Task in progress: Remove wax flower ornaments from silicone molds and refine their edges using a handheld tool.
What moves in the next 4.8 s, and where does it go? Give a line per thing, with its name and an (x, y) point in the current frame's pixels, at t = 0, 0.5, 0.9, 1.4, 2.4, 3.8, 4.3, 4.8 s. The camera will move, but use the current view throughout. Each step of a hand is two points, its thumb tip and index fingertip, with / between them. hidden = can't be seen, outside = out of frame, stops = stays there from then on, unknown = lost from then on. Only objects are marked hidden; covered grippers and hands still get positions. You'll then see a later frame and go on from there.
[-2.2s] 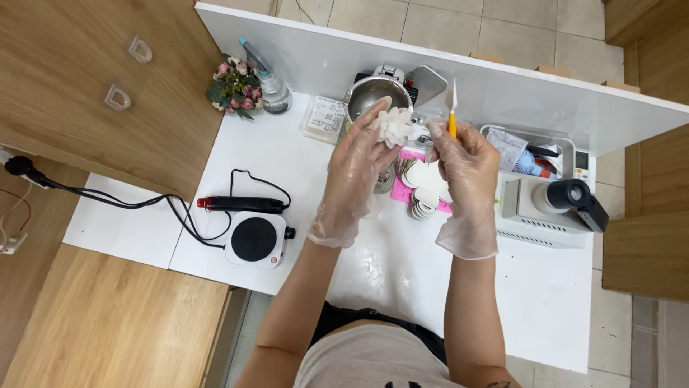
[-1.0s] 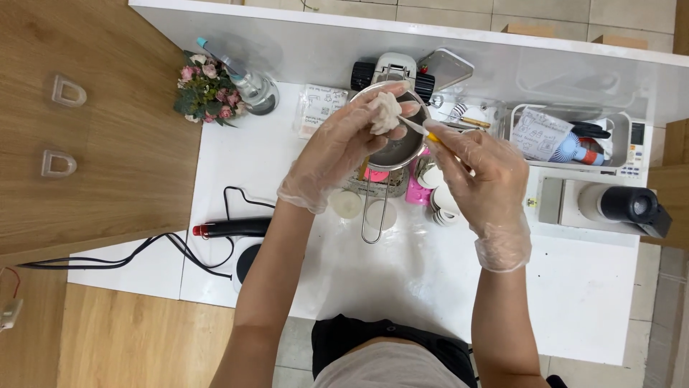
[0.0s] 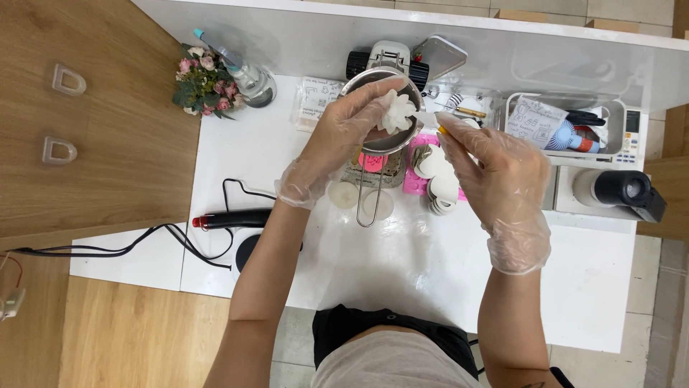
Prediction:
white wax flower: (395, 112) (397, 122) (394, 128) (391, 130) (398, 133) stops
yellow-handled scraper tool: (440, 129) (441, 145) (441, 157) (443, 164) (446, 171) (449, 176) (448, 177) (444, 169)
left hand: (387, 98)/(404, 84) (388, 110)/(406, 91) (375, 108)/(404, 96) (383, 117)/(403, 97) (393, 118)/(412, 103) (396, 119)/(414, 107) (396, 121)/(408, 107) (394, 125)/(408, 111)
right hand: (440, 140)/(444, 117) (442, 154)/(447, 132) (438, 170)/(445, 146) (444, 180)/(440, 159) (449, 186)/(447, 164) (450, 189)/(443, 168) (448, 191)/(447, 168) (442, 184)/(443, 164)

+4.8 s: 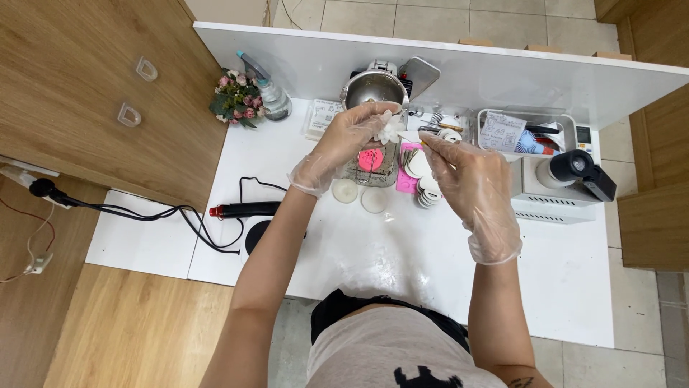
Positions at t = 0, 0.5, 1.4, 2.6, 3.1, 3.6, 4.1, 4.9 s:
white wax flower: (388, 127) (388, 129) (389, 126) (387, 106) (423, 218) (439, 254) (491, 263) (482, 260)
yellow-handled scraper tool: (424, 142) (423, 144) (425, 145) (460, 149) (459, 223) (458, 264) (507, 265) (486, 253)
left hand: (386, 117)/(397, 110) (386, 118)/(398, 114) (383, 117)/(395, 109) (365, 98)/(392, 96) (400, 209)/(426, 217) (420, 232)/(445, 252) (407, 252)/(423, 256) (395, 337)/(405, 319)
right hand: (423, 153)/(424, 139) (424, 155)/(424, 141) (427, 155)/(427, 140) (439, 154)/(450, 138) (414, 237)/(456, 201) (419, 268)/(465, 244) (472, 272)/(511, 248) (473, 270)/(486, 243)

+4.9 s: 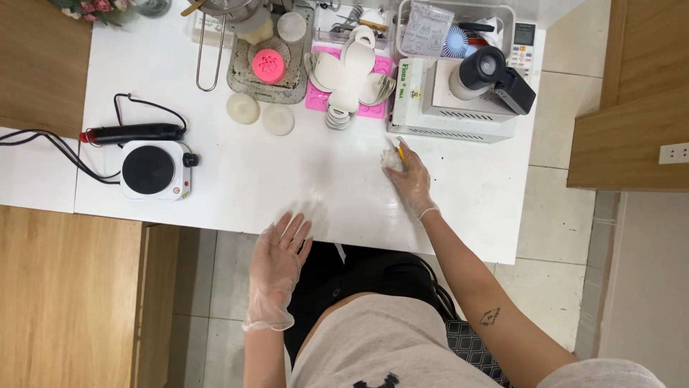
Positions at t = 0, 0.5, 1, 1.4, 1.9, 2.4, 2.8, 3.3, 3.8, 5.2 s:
yellow-handled scraper tool: (401, 153) (435, 164) (412, 133) (296, 56) (187, 174) (189, 178) (189, 170) (357, 89) (379, 46) (340, 41)
round white silicone mold with wax: (291, 27) (291, 27) (291, 27) (291, 27) hidden hidden hidden hidden hidden (336, 138)
left hand: (270, 228)/(290, 214) (264, 212)/(284, 195) (250, 183)/(269, 168) (210, 166)/(231, 157) (283, 214)/(288, 222) (296, 214)/(300, 209) (291, 215)/(295, 217) (273, 200)/(288, 203) (273, 191)/(287, 194) (294, 181)/(314, 185)
right hand: (386, 171)/(402, 142) (424, 170)/(435, 150) (402, 141)/(403, 125) (278, 70)/(282, 46) (201, 181)/(197, 172) (208, 181)/(192, 165) (213, 181)/(197, 165) (367, 106)/(367, 97) (380, 50)/(375, 40) (318, 153)/(361, 128)

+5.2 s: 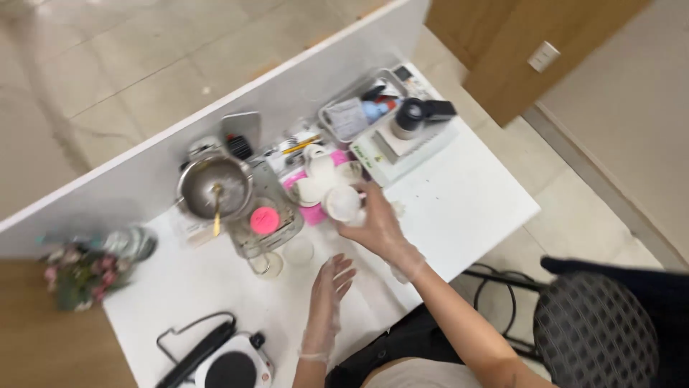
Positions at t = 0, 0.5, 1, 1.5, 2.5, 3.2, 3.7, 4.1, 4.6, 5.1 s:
round white silicone mold with wax: (343, 204) (342, 252) (345, 300) (329, 326) (344, 307) (343, 305) (339, 305) (341, 295) (337, 298) (326, 296)
black and red heat gun: (197, 354) (197, 354) (197, 354) (197, 354) (197, 354) (197, 354) outside (130, 373) outside outside
small white electric hot plate: (231, 371) (231, 371) (231, 371) (231, 371) (205, 380) (200, 386) (200, 386) (200, 386) outside outside
left hand: (328, 263)/(341, 256) (324, 260)/(329, 242) (332, 302)/(339, 285) (274, 320)/(285, 308) (240, 336)/(234, 338) (259, 347)/(259, 339) (184, 323)/(179, 343) (180, 304)/(172, 320) (210, 373)/outside (270, 317)/(263, 300)
right hand: (337, 225)/(353, 183) (347, 287)/(333, 240) (357, 334)/(321, 301) (335, 349)/(313, 309) (348, 332)/(333, 289) (348, 329)/(332, 287) (342, 328)/(329, 283) (346, 315)/(337, 271) (340, 320)/(327, 275) (328, 320)/(315, 275)

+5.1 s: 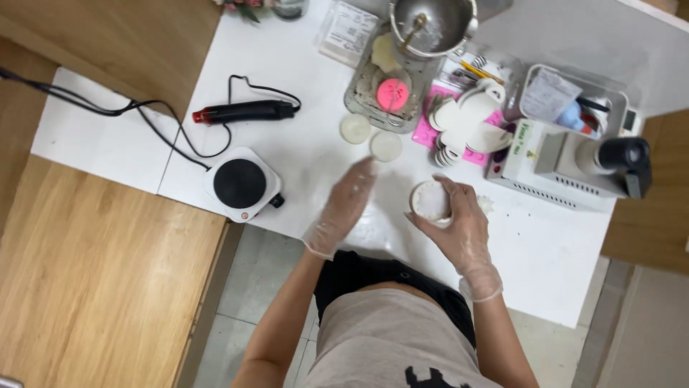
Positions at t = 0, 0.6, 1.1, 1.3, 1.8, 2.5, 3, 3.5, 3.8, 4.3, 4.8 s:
round white silicone mold with wax: (431, 202) (504, 168) (609, 138) (624, 139) (605, 178) (632, 165) (627, 161) (608, 175) (614, 143) (594, 137) (573, 161)
left hand: (368, 173)/(365, 158) (520, 162)/(515, 153) (627, 109)/(615, 111) (649, 101)/(622, 112) (639, 133)/(610, 142) (633, 140)/(621, 130) (649, 150)/(610, 146) (647, 150)/(618, 152) (622, 122)/(595, 139) (641, 120)/(597, 122) (640, 121)/(583, 138)
right hand: (412, 219)/(438, 179) (539, 155)/(512, 164) (688, 125)/(604, 144) outside/(627, 146) outside/(600, 168) outside/(619, 151) outside/(608, 150) (666, 154)/(600, 181) (671, 143)/(596, 134) (653, 120)/(590, 147) (637, 148)/(568, 153)

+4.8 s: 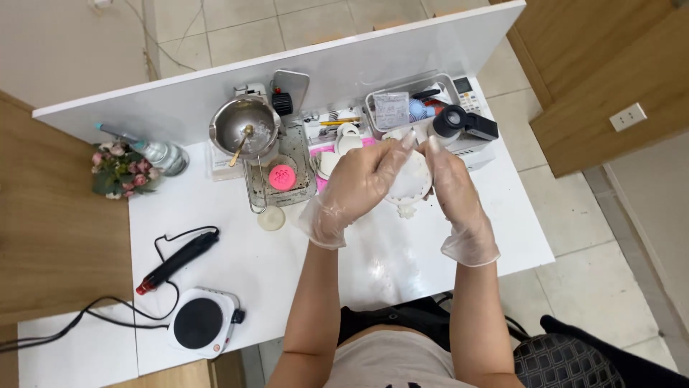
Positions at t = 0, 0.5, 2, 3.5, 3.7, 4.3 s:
round white silicone mold with wax: (407, 177) (396, 162) (405, 163) (407, 169) (407, 167) (406, 159)
left hand: (407, 140)/(399, 160) (397, 146)/(397, 145) (376, 143)/(391, 133) (373, 144)/(400, 151) (371, 146)/(397, 138) (373, 150)/(391, 138)
right hand: (442, 141)/(413, 164) (419, 148)/(405, 156) (437, 147)/(403, 151) (441, 155)/(403, 150) (444, 152)/(405, 145) (471, 141)/(428, 160)

